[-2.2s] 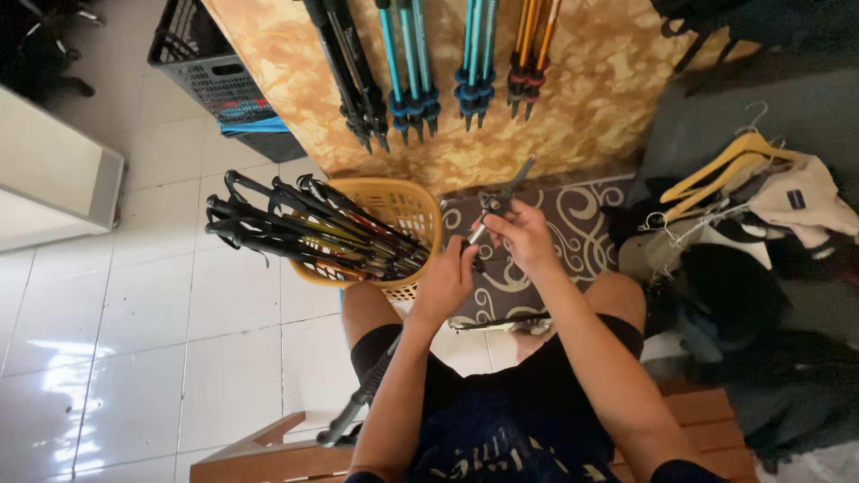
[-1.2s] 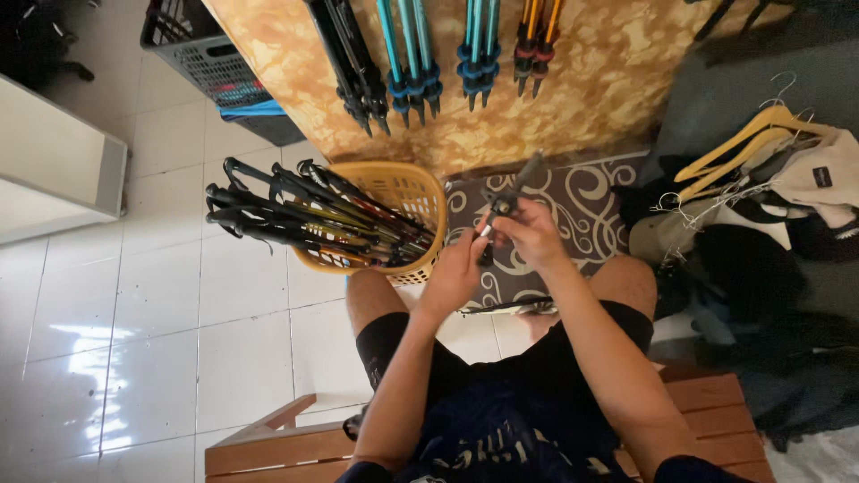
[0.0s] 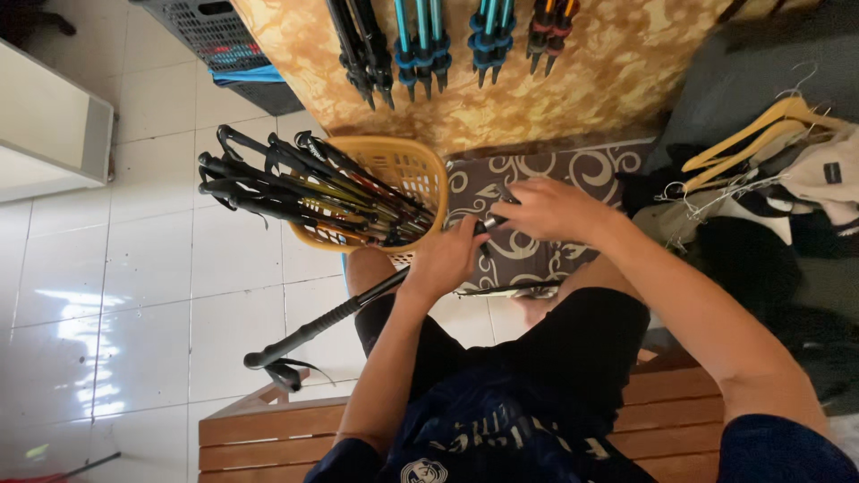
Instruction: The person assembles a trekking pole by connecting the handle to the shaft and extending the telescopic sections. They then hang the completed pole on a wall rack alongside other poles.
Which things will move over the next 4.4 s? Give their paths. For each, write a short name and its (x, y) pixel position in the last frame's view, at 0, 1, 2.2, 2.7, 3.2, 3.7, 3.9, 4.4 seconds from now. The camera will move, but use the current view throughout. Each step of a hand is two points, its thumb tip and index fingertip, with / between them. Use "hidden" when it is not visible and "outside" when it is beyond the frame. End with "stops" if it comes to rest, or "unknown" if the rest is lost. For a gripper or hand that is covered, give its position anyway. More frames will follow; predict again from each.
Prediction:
black trekking pole: (408, 272) (405, 254) (398, 240) (398, 247) (395, 242) (405, 241) stops
left hand: (484, 238)/(474, 223) (488, 225)/(484, 203) (479, 228)/(490, 205) (487, 242)/(493, 209) (482, 232)/(485, 214) (492, 225)/(482, 205) stops
right hand: (503, 226)/(497, 209) (509, 206)/(500, 197) (514, 215)/(508, 205) (515, 216)/(510, 200) (512, 215)/(510, 199) (515, 205)/(512, 192) (515, 206)/(506, 193) (512, 214)/(507, 198)

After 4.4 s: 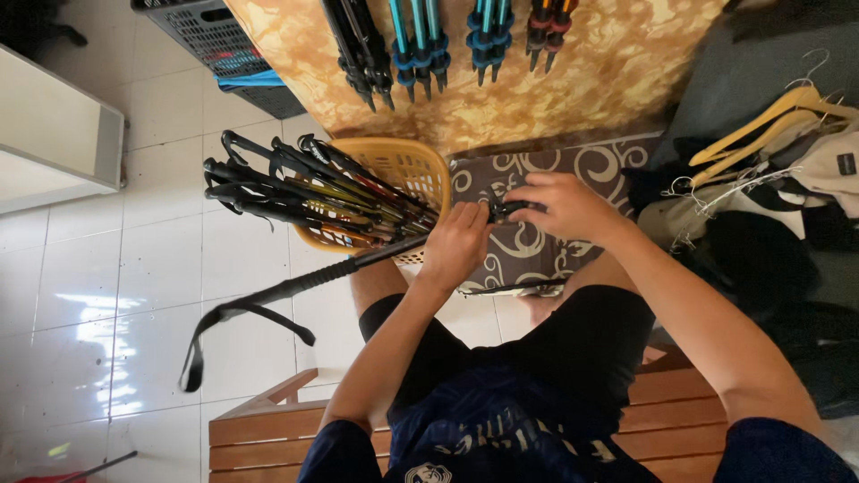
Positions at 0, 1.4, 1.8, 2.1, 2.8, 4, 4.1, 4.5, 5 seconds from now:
black trekking pole: (403, 247) (409, 259) (442, 275) (453, 276) (437, 265) (454, 261) (448, 266) stops
left hand: (492, 226)/(487, 205) (487, 231)/(484, 215) (478, 204)/(485, 207) (479, 183)/(488, 196) (449, 172)/(463, 197) (482, 190)/(473, 171) (495, 181)/(479, 158) (486, 183)/(475, 166) (477, 189)/(470, 173)
right hand: (511, 214)/(506, 197) (506, 216)/(503, 205) (496, 199)/(494, 180) (489, 190)/(492, 176) (470, 187)/(473, 176) (497, 162)/(506, 148) (497, 161)/(505, 147) (497, 163)/(498, 152) (496, 170)/(498, 160)

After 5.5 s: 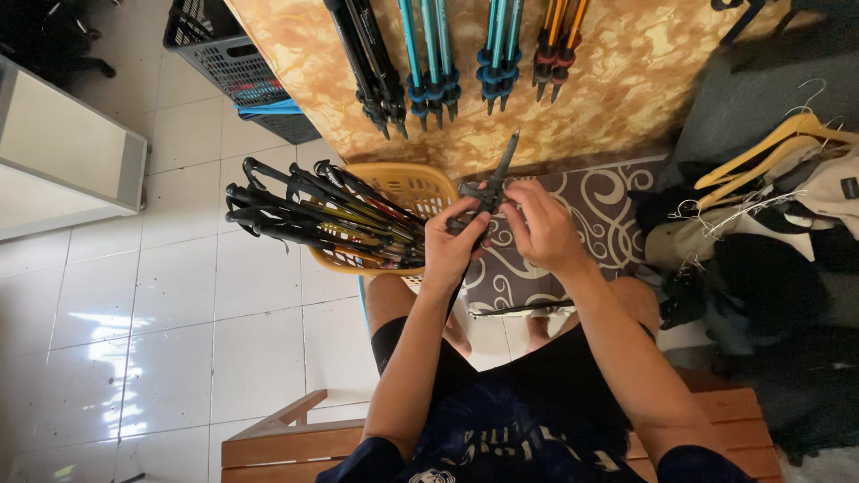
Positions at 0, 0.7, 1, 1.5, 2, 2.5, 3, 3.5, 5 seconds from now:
left hand: (486, 215)/(481, 204) (483, 213)/(479, 210) (484, 212)/(481, 209) (483, 209)/(478, 204) (489, 212)/(484, 207) (494, 219)/(490, 215) (504, 227)/(498, 222) (505, 240)/(490, 218) (513, 241)/(507, 216)

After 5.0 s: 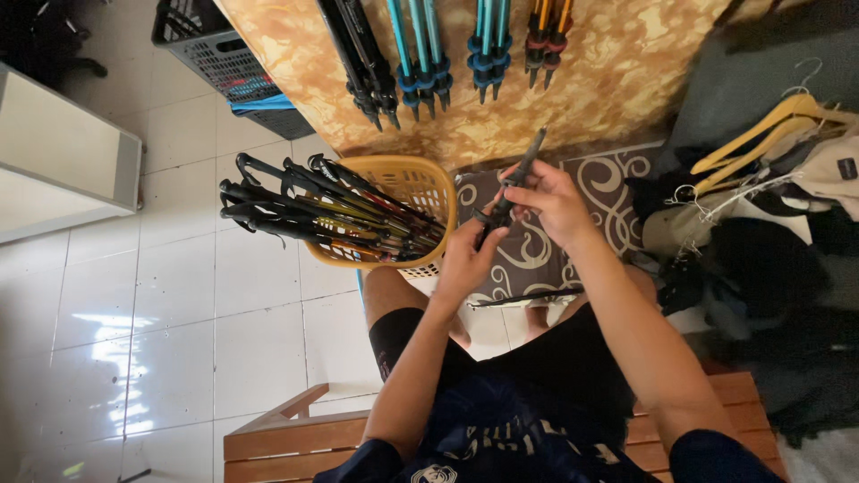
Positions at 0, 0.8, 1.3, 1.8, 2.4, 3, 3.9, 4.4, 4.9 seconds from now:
black trekking pole: (459, 278) (463, 276) (461, 286) (462, 287) (454, 282) (452, 283) (477, 273) (462, 274) (460, 272)
left hand: (506, 230)/(500, 205) (492, 229)/(494, 200) (501, 235)/(490, 206) (502, 232)/(489, 208) (487, 232)/(496, 215) (496, 227)/(511, 228) (505, 174)/(513, 171) (481, 191)/(490, 198) (473, 195)/(485, 194)
right hand: (502, 193)/(504, 175) (498, 213)/(506, 163) (502, 218)/(509, 166) (504, 214)/(515, 172) (507, 216)/(511, 164) (506, 206)/(527, 185) (516, 165)/(518, 158) (490, 184)/(490, 179) (486, 192)/(487, 181)

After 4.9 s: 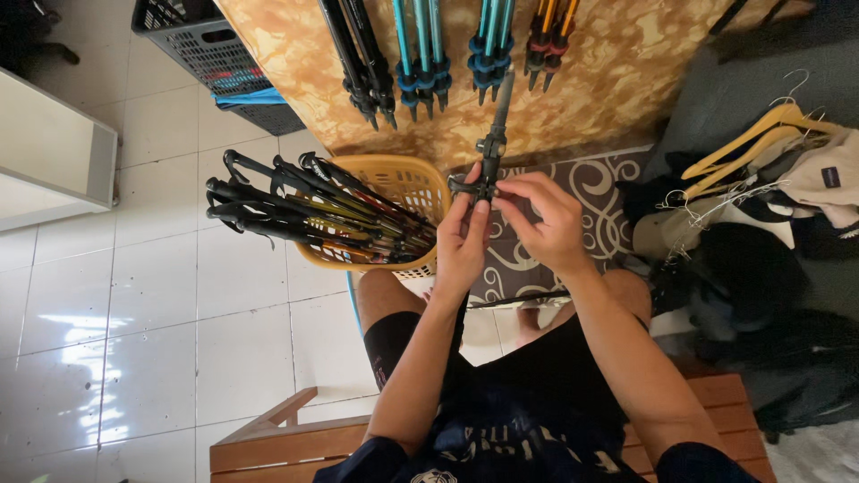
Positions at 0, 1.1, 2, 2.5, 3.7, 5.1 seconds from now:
left hand: (482, 198)/(495, 198) (481, 204)/(492, 195) (489, 206)/(495, 184) (491, 205)/(502, 201) (497, 207)/(510, 208) (501, 217)/(509, 209)
right hand: (495, 196)/(497, 185) (495, 195)/(498, 195) (499, 202)/(503, 192) (503, 199)/(503, 196) (513, 194)/(511, 208) (517, 163)/(523, 149)

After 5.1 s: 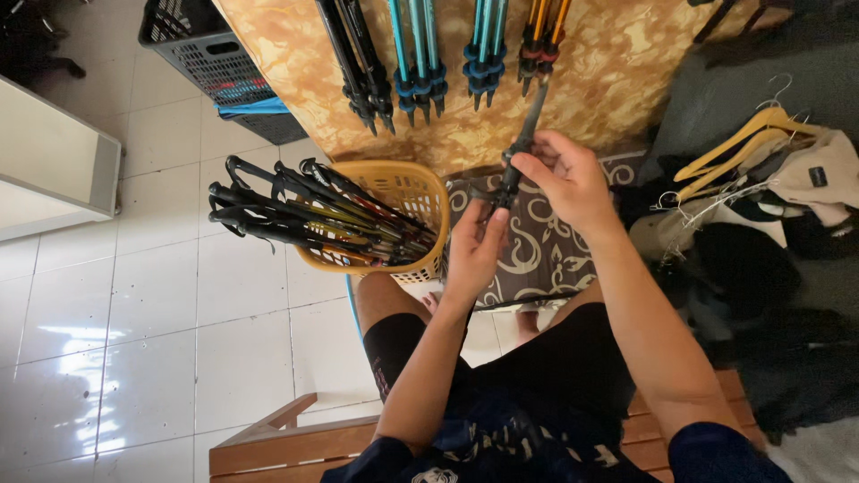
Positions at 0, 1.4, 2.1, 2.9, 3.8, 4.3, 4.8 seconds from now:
left hand: (498, 212)/(505, 204) (491, 200)/(503, 196) (492, 205)/(497, 177) (498, 211)/(497, 179) (506, 211)/(504, 177) (514, 195)/(516, 210) (505, 209)/(505, 181)
right hand: (511, 158)/(517, 145) (507, 194)/(507, 187) (501, 198)/(504, 185) (516, 201)/(516, 199) (522, 194)/(517, 208) (554, 125)/(544, 91) (498, 150)/(497, 136)

